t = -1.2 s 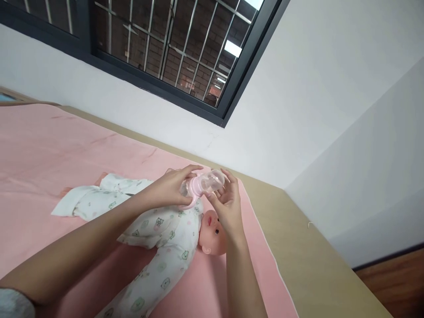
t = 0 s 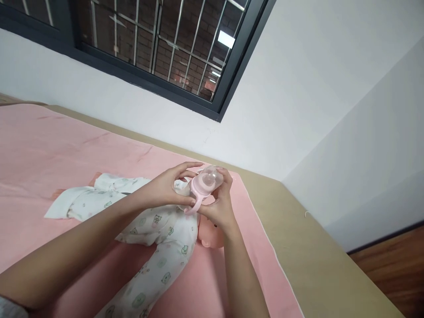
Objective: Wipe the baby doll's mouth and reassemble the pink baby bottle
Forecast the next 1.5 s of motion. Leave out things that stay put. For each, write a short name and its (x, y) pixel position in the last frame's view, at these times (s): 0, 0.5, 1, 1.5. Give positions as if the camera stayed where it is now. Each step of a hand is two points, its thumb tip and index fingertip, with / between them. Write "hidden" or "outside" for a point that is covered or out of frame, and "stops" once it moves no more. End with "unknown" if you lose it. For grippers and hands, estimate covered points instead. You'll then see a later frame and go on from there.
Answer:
pink baby bottle with handles: (197, 188) (240, 188) (234, 194) (233, 195)
clear bottle cap: (211, 178) (247, 183) (241, 188) (240, 189)
left hand: (196, 200)/(203, 164) (213, 308)/(224, 299) outside outside
right hand: (186, 207)/(215, 166) (234, 187)/(251, 176) (234, 195)/(243, 181) (234, 196)/(242, 181)

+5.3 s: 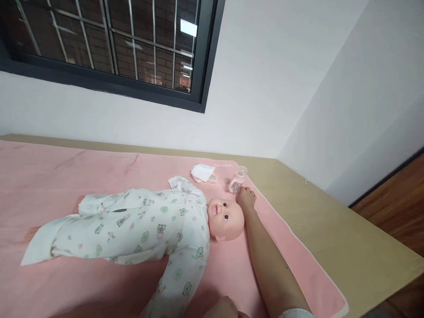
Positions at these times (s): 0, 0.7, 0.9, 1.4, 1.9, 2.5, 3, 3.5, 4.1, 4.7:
pink baby bottle with handles: (236, 184) (236, 184) (236, 184) (236, 184) (236, 184) (236, 184) (236, 184) (235, 182) (201, 183) (185, 186)
clear bottle cap: (242, 172) (242, 172) (242, 172) (242, 172) (242, 172) (242, 172) (242, 172) (242, 173) (215, 167) (205, 175)
right hand: (242, 191)/(241, 189) (243, 192)/(241, 189) (243, 191)/(241, 189) (243, 192)/(241, 189) (242, 193)/(241, 189) (242, 193)/(240, 188) (250, 173)/(251, 168) (237, 175)/(245, 166) (209, 180)/(215, 151) (195, 184)/(202, 164)

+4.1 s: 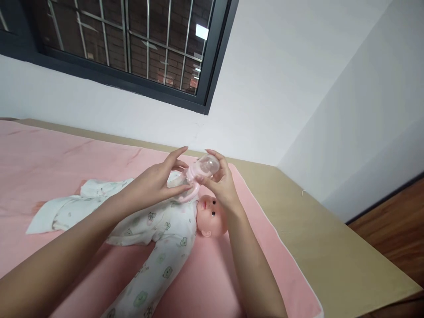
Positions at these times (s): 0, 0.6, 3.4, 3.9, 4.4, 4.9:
pink baby bottle with handles: (192, 178) (177, 179) (149, 168) (147, 166) (147, 167) (146, 158)
clear bottle cap: (208, 165) (196, 171) (235, 188) (235, 188) (236, 190) (237, 193)
left hand: (190, 185)/(186, 148) (174, 188)/(184, 161) (153, 175)/(151, 167) (151, 172)/(147, 160) (142, 172)/(141, 153) (173, 159)/(176, 156)
right hand: (196, 174)/(207, 150) (183, 176)/(193, 160) (232, 187)/(237, 182) (233, 187)/(237, 182) (233, 185)/(226, 181) (217, 194)/(210, 192)

